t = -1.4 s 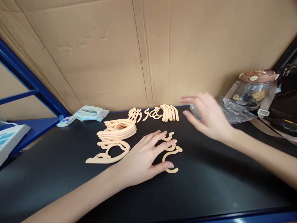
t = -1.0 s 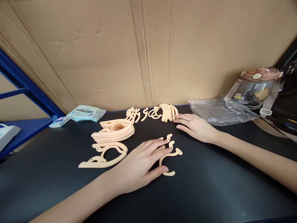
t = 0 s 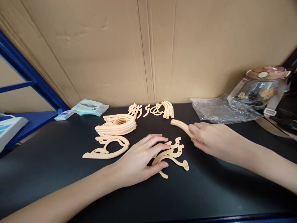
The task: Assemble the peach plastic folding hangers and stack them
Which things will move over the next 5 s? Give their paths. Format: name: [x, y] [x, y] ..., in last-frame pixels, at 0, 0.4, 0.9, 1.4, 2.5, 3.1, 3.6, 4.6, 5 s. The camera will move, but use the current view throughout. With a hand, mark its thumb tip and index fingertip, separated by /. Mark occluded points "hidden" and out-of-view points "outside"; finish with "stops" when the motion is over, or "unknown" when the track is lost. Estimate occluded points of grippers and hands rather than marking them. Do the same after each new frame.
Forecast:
peach plastic hanger hook: [170, 159] [171, 161] [170, 164] [167, 162] [167, 162] [167, 162] [168, 174] [174, 143] [174, 144]
peach curved hanger arm: [182, 126] [168, 132] [170, 134] [171, 131] [169, 131] [144, 134] [156, 137] [157, 151] [157, 151]
peach curved hanger arm: [184, 125] [169, 129] [171, 128] stops
peach notched hanger extension: [173, 144] [173, 147] [172, 149] [168, 149] [163, 149] stops
peach notched hanger extension: [173, 152] [173, 155] [172, 157] [165, 169] stops
left hand: [167, 163]/[175, 149] [164, 162]/[176, 156] [166, 158]/[171, 155] [163, 149]/[169, 150] [157, 139]/[152, 138] [135, 117]/[139, 125] [155, 136]/[156, 142] [163, 157]/[165, 165] [167, 158]/[161, 170]
right hand: [194, 135]/[193, 135] [183, 132]/[185, 135] [179, 135]/[182, 133] [181, 131]/[182, 133] [182, 132]/[179, 131] [177, 169]/[168, 171] [175, 193]/[169, 184] [180, 148]/[173, 150] [180, 153]/[175, 155]

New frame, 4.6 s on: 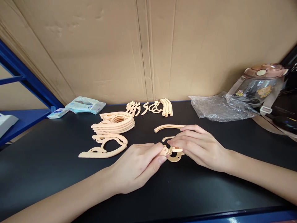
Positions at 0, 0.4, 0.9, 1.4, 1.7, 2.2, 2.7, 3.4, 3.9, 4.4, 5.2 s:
peach plastic hanger hook: [174, 141] [174, 143] [176, 144] [175, 138] [172, 143] [173, 143] [177, 140] [168, 125] [172, 126] [154, 113] [157, 123]
peach curved hanger arm: [157, 151] [157, 151] [158, 153] [160, 153] [162, 151] [159, 150] [160, 157] [141, 138] hidden hidden [144, 166]
peach curved hanger arm: [171, 126] [171, 126] [171, 126] [171, 126] [171, 126] [171, 126] [171, 126] [171, 126] [171, 117] [186, 127] [179, 132]
left hand: [163, 156]/[165, 164] [167, 157]/[161, 169] [175, 168]/[171, 176] [166, 155]/[168, 155] [167, 153]/[170, 152] [165, 153]/[170, 151] [168, 160]/[172, 159] [157, 144]/[167, 137] [149, 139]/[160, 138] [156, 137]/[157, 135] [162, 136]/[164, 139]
right hand: [180, 146]/[173, 149] [180, 152]/[175, 154] [181, 155]/[175, 158] [179, 146]/[174, 147] [177, 150]/[176, 152] [176, 151]/[175, 153] [186, 160]/[177, 159] [178, 128]/[175, 121] [182, 118]/[179, 120] [190, 109]/[195, 126] [184, 115]/[185, 123]

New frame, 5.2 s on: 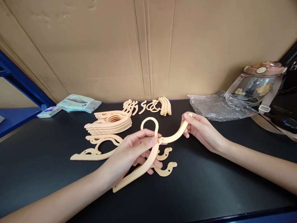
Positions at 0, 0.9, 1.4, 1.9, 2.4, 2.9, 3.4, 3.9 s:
peach curved hanger arm: [141, 171] [140, 173] [139, 174] [138, 170] [137, 172] stops
left hand: [161, 137]/[162, 141] [160, 140]/[163, 142] [161, 140]/[160, 145] [157, 135]/[156, 139] [157, 136]/[158, 140] [156, 138]/[162, 135] [156, 141]/[164, 135] [158, 141]/[166, 137]
right hand: [184, 114]/[185, 123] [181, 117]/[181, 127] [180, 118]/[181, 127] [179, 120]/[181, 127] [180, 119]/[180, 127] [180, 118]/[180, 125] [181, 119]/[181, 126] [180, 120]/[182, 128]

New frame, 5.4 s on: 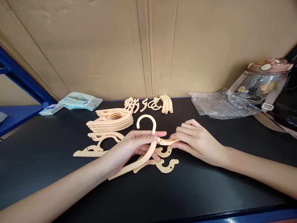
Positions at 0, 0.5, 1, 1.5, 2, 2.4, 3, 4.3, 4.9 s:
peach plastic hanger hook: [152, 119] [155, 121] [159, 123] [158, 121] [157, 121] [160, 125] [171, 117] [173, 130] [172, 131]
peach curved hanger arm: [137, 164] [138, 166] [140, 167] [140, 163] [141, 162] [154, 163] [167, 153] [179, 143] [178, 144]
peach curved hanger arm: [171, 142] [172, 142] [173, 144] [174, 145] [175, 147] [164, 123] [172, 114] [170, 126] [169, 127]
peach notched hanger extension: [160, 152] [160, 152] [160, 152] [160, 152] [160, 152] [160, 152] hidden [156, 136] [153, 150]
left hand: [160, 135]/[166, 132] [162, 139]/[168, 136] [165, 143]/[171, 139] [164, 143]/[169, 140] [165, 143]/[170, 140] [170, 151]/[177, 153] [168, 159]/[172, 144] [156, 141]/[160, 135] [155, 141]/[152, 150]
right hand: [173, 143]/[172, 142] [173, 144]/[171, 142] [174, 145]/[172, 143] [176, 146]/[173, 143] [177, 149]/[176, 145] [174, 141]/[174, 125] [180, 130]/[179, 129] [178, 146]/[174, 145] [179, 146]/[175, 146]

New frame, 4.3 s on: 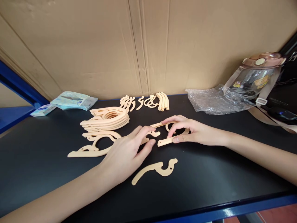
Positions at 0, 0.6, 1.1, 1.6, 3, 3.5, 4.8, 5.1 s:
peach plastic hanger hook: [168, 127] [167, 128] [166, 128] [166, 130] [165, 134] [165, 134] [170, 133] [166, 128]
peach curved hanger arm: [174, 140] [173, 141] [173, 140] [173, 143] [173, 148] [173, 151] [177, 150] [178, 156]
peach curved hanger arm: [165, 123] [164, 125] [163, 125] [162, 127] [161, 132] [161, 133] [164, 128] [165, 123]
peach notched hanger extension: [151, 134] [148, 148] [148, 146] [151, 147] hidden hidden [164, 140] [163, 149]
left hand: [151, 139]/[155, 132] [150, 139]/[148, 148] [156, 143]/[144, 154] [161, 149]/[148, 154] [160, 158]/[161, 142] [156, 162]/[165, 144] [155, 151]/[165, 161] [165, 166]/[168, 155]
right hand: [173, 143]/[169, 142] [174, 143]/[170, 143] [173, 142]/[169, 143] [173, 147]/[169, 146] [173, 154]/[168, 151] [173, 156]/[168, 154] [174, 133]/[167, 128] [177, 138]/[162, 119]

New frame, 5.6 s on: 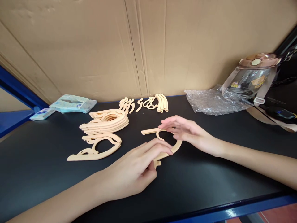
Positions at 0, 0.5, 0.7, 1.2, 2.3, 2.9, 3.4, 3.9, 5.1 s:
peach plastic hanger hook: [159, 133] [157, 129] [166, 132] [164, 132] [156, 130] [156, 130] [154, 130] [152, 128] [141, 133]
peach curved hanger arm: [171, 151] [156, 142] [161, 128] [159, 128] [148, 122] [148, 122] [146, 122] [145, 120] [130, 126]
peach curved hanger arm: [159, 130] [162, 128] [173, 135] [167, 146] [164, 160] [163, 160] [152, 155] [152, 156] [150, 152]
peach notched hanger extension: [155, 139] [149, 127] [166, 127] [165, 127] [153, 120] [153, 121] [152, 120] [151, 119] [139, 123]
peach notched hanger extension: [158, 171] [158, 171] [158, 171] [158, 171] [158, 171] [158, 171] [158, 171] [150, 208] [176, 143]
left hand: [152, 163]/[173, 156] [153, 144]/[154, 142] [153, 144]/[158, 139] [155, 151]/[166, 150] [152, 140]/[150, 145] [150, 138]/[149, 144] [146, 135]/[146, 141] [141, 136]/[144, 139] [158, 156]/[157, 156]
right hand: [174, 134]/[163, 125] [171, 139]/[165, 141] [172, 156]/[163, 162] [169, 138]/[167, 139] unknown

